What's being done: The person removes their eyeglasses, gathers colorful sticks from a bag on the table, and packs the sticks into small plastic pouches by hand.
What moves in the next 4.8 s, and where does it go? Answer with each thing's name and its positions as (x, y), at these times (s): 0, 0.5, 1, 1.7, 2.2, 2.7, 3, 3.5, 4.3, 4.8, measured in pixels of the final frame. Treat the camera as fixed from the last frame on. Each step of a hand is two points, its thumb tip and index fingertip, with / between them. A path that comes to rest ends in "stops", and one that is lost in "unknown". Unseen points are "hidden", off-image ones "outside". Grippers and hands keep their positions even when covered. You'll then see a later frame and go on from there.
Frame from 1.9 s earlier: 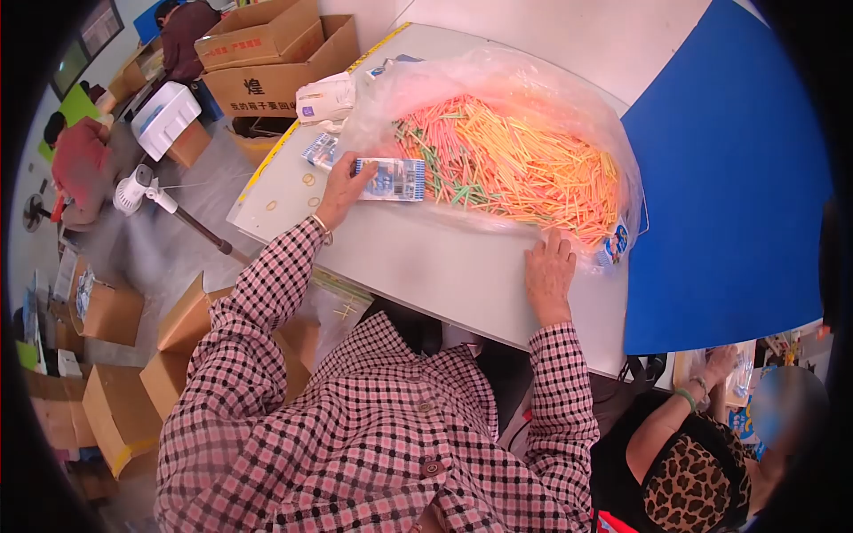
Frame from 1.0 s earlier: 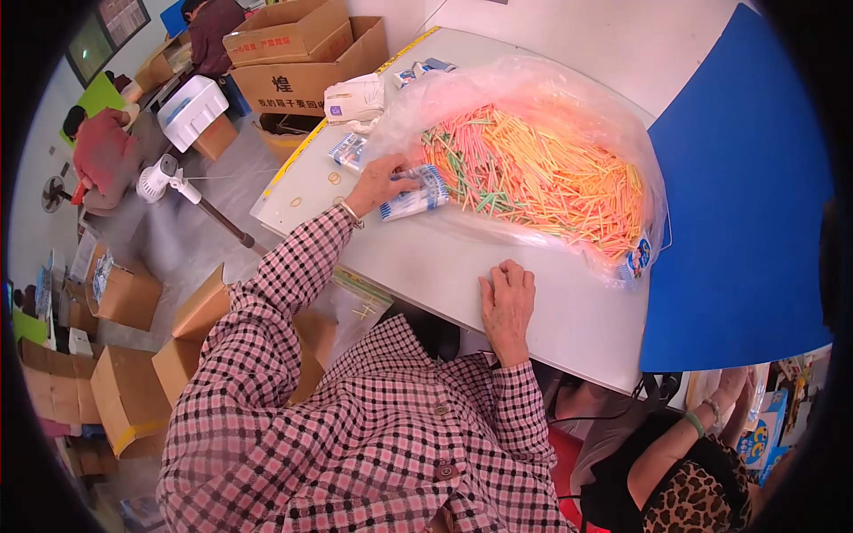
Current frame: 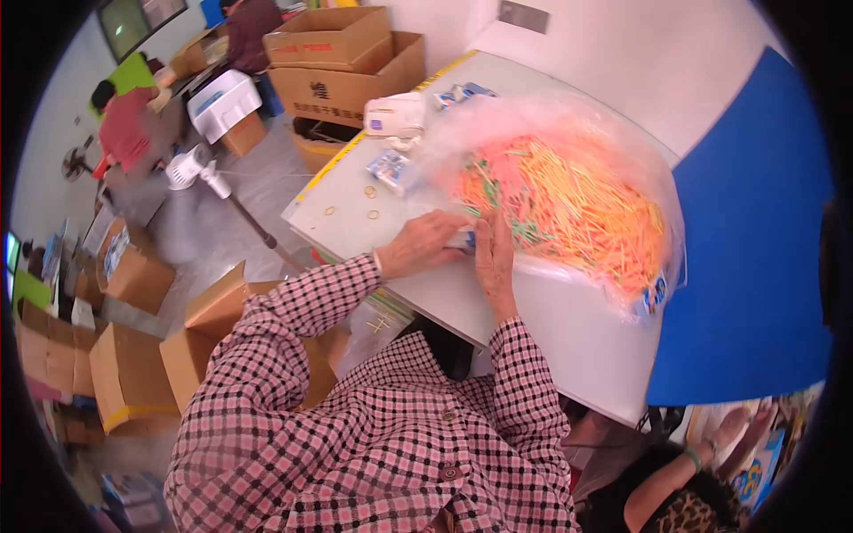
stack of blue and white plastic pouches: (464, 240) (479, 223) (476, 231) (467, 241) (469, 243) (455, 217) stops
blue and white plastic pouch: hidden hidden hidden hidden hidden hidden hidden hidden (451, 207) (501, 226)
left hand: (457, 254)/(467, 219) (465, 217)/(454, 202) (472, 217)/(468, 206) (448, 214)/(443, 205) (434, 210)/(437, 213) (439, 194)/(426, 182) (414, 216)/(407, 193) (430, 229)/(424, 209) (435, 193)/(431, 194) (472, 217)/(469, 220)
right hand: (483, 222)/(484, 214) (522, 202)/(491, 212) (524, 216)/(497, 223) (511, 208)/(487, 228) (513, 209)/(489, 223) (474, 252)/(488, 243) (472, 261)/(484, 247) (471, 263)/(483, 246) (474, 259)/(486, 244) (502, 243)/(501, 235)

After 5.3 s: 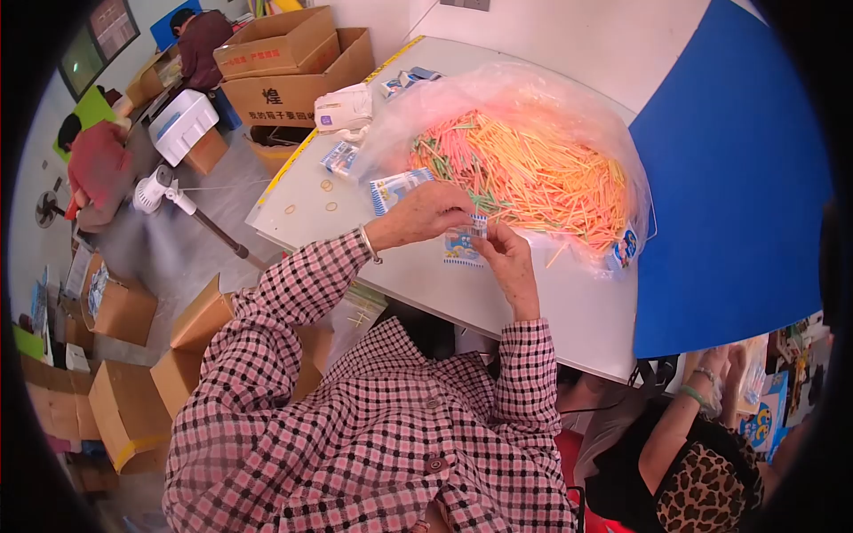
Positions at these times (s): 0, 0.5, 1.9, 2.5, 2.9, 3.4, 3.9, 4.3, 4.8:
blue and white plastic pouch: (465, 241) (486, 254) (500, 259) (555, 233) (553, 211) (554, 209) (534, 223) (507, 244) (497, 247)
bunch of orange sticks: hidden hidden (514, 136) (504, 182) (521, 220) (517, 205) (498, 169) (501, 173) (492, 183)
left hand: (469, 219)/(473, 209) (484, 225)/(483, 219) (507, 150)/(520, 141) (515, 166)/(517, 177) (527, 201)/(538, 201) (534, 212)/(539, 216) (506, 152)/(517, 165) (515, 154)/(525, 171) (507, 168)/(519, 188)
right hand: (474, 240)/(472, 234) (494, 255)/(489, 255) (511, 263)/(503, 265) (552, 241)/(545, 237) (548, 215)/(542, 204) (548, 216)/(542, 205) (545, 226)/(540, 224) (525, 241)/(515, 242) (505, 241)/(495, 241)

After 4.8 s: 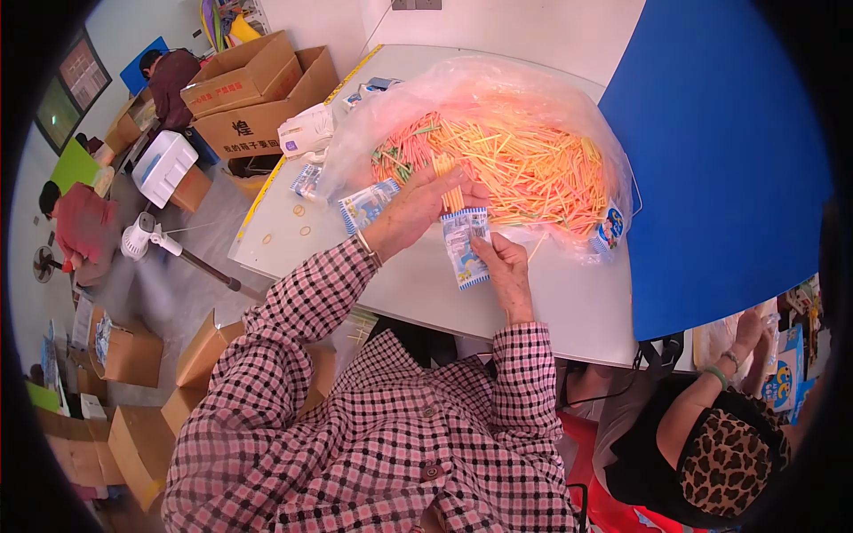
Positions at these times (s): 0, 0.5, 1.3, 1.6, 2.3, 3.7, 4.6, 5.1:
blue and white plastic pouch: (468, 248) (461, 257) (458, 271) (460, 268) (478, 248) (462, 247) (459, 252) (456, 251)
bunch of orange sticks: (449, 184) (444, 192) (446, 209) (452, 222) (474, 254) (461, 256) stops
left hand: (461, 166)/(478, 184) (454, 174)/(473, 195) (462, 202)/(477, 219) (466, 220)/(480, 230) (475, 233)/(485, 213) (461, 247)/(466, 212) stops
right hand: (475, 241)/(466, 242) (472, 252)/(462, 250) (469, 268)/(460, 265) (470, 266)/(461, 263) (488, 248)/(476, 240) (464, 261)/(458, 254) stops

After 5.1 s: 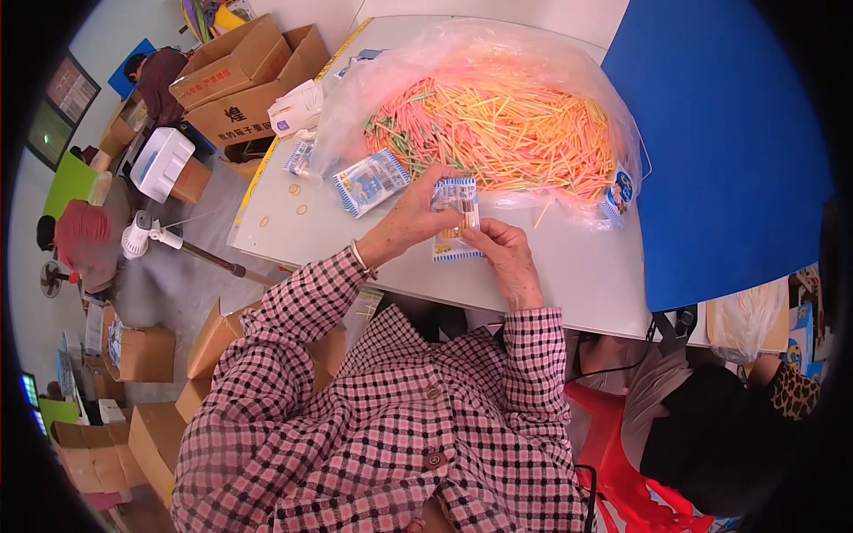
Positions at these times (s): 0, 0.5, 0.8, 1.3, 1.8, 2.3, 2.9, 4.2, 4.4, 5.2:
blue and white plastic pouch: (456, 220) (457, 223) (456, 224) (457, 221) (455, 222) (454, 224) (462, 231) (475, 229) (477, 236) (578, 248)
bunch of orange sticks: (456, 229) (455, 234) (454, 236) (456, 230) (455, 233) (453, 233) (461, 241) (471, 233) (473, 242) (579, 251)
left hand: (461, 219)/(461, 180) (461, 222)/(461, 186) (466, 223)/(466, 186) (459, 218)/(457, 184) (459, 221)/(459, 190) (458, 222)/(459, 193) (451, 224)/(460, 207) (477, 187)/(483, 183) (480, 208)/(488, 199) (366, 170)/(358, 158)
right hand: (465, 234)/(458, 226) (467, 235)/(458, 231) (466, 238)/(456, 235) (467, 234)/(459, 230) (467, 232)/(456, 231) (466, 234)/(457, 232) (474, 238)/(466, 236) (488, 233)/(474, 229) (488, 236)/(475, 232) (514, 227)/(534, 209)

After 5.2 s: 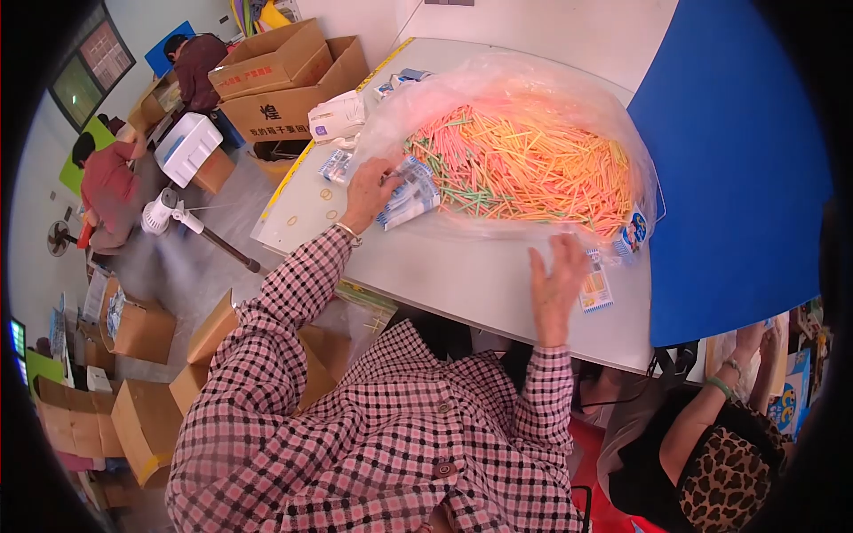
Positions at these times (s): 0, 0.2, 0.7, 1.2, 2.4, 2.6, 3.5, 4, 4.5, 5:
blue and white plastic pouch: (412, 184) (432, 174) (466, 208) (479, 244) (479, 249) (479, 250) (522, 231) (541, 200) (546, 204) (535, 200)
blue and white plastic pouch: hidden (424, 198) (445, 244) stops
bunch of pink sticks: hidden hidden hidden hidden hidden (457, 121) (473, 134) (502, 170) (514, 193) (491, 154)
left hand: (400, 185)/(394, 173) (411, 171)/(404, 158) (463, 207)/(462, 194) (469, 225)/(473, 213) (445, 140)/(463, 129) (448, 140)/(463, 125) (480, 137)/(490, 139) (510, 149)/(525, 162) (529, 204)/(538, 197) (501, 143)/(515, 152)
right hand: (535, 255)/(556, 240) (476, 244)/(492, 230) (466, 222)/(477, 209) (484, 245)/(483, 239) unknown

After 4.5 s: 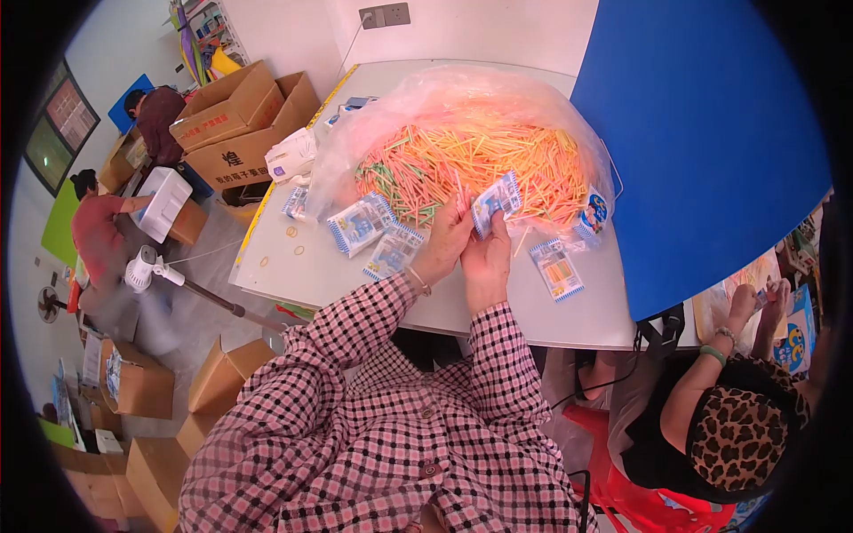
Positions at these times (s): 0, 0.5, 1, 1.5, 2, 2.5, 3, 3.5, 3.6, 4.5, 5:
blue and white plastic pouch: (496, 204) (483, 203) (461, 237) (461, 248) (459, 247) (453, 232) (474, 227) (504, 231) (550, 224) (569, 247) (521, 251)
bunch of pink sticks: (461, 200) (433, 167) (437, 178) (449, 192) (448, 203) (457, 232) (472, 232) (503, 235) (547, 231) (568, 252) (519, 257)
single pink stick: hidden hidden hidden hidden hidden hidden hidden hidden (481, 249) (530, 236) (504, 187)
left hand: (478, 207)/(486, 200) (441, 155)/(456, 160) (445, 156)/(461, 170) (459, 187)/(471, 206) (455, 201)/(472, 209) (451, 205)/(460, 195) (474, 212)/(479, 191) (477, 220)/(484, 200) (477, 230)/(484, 216) (510, 252)/(521, 245) (505, 182)/(510, 164)
right hand: (500, 209)/(484, 198) (490, 205)/(484, 200) (470, 237)/(460, 238) (469, 244)/(456, 247) (468, 241)/(454, 242) (467, 226)/(453, 220) (487, 233)/(470, 232) (501, 244)/(497, 237) (537, 240)/(534, 232) (574, 255)/(565, 245) (528, 258)/(518, 253)

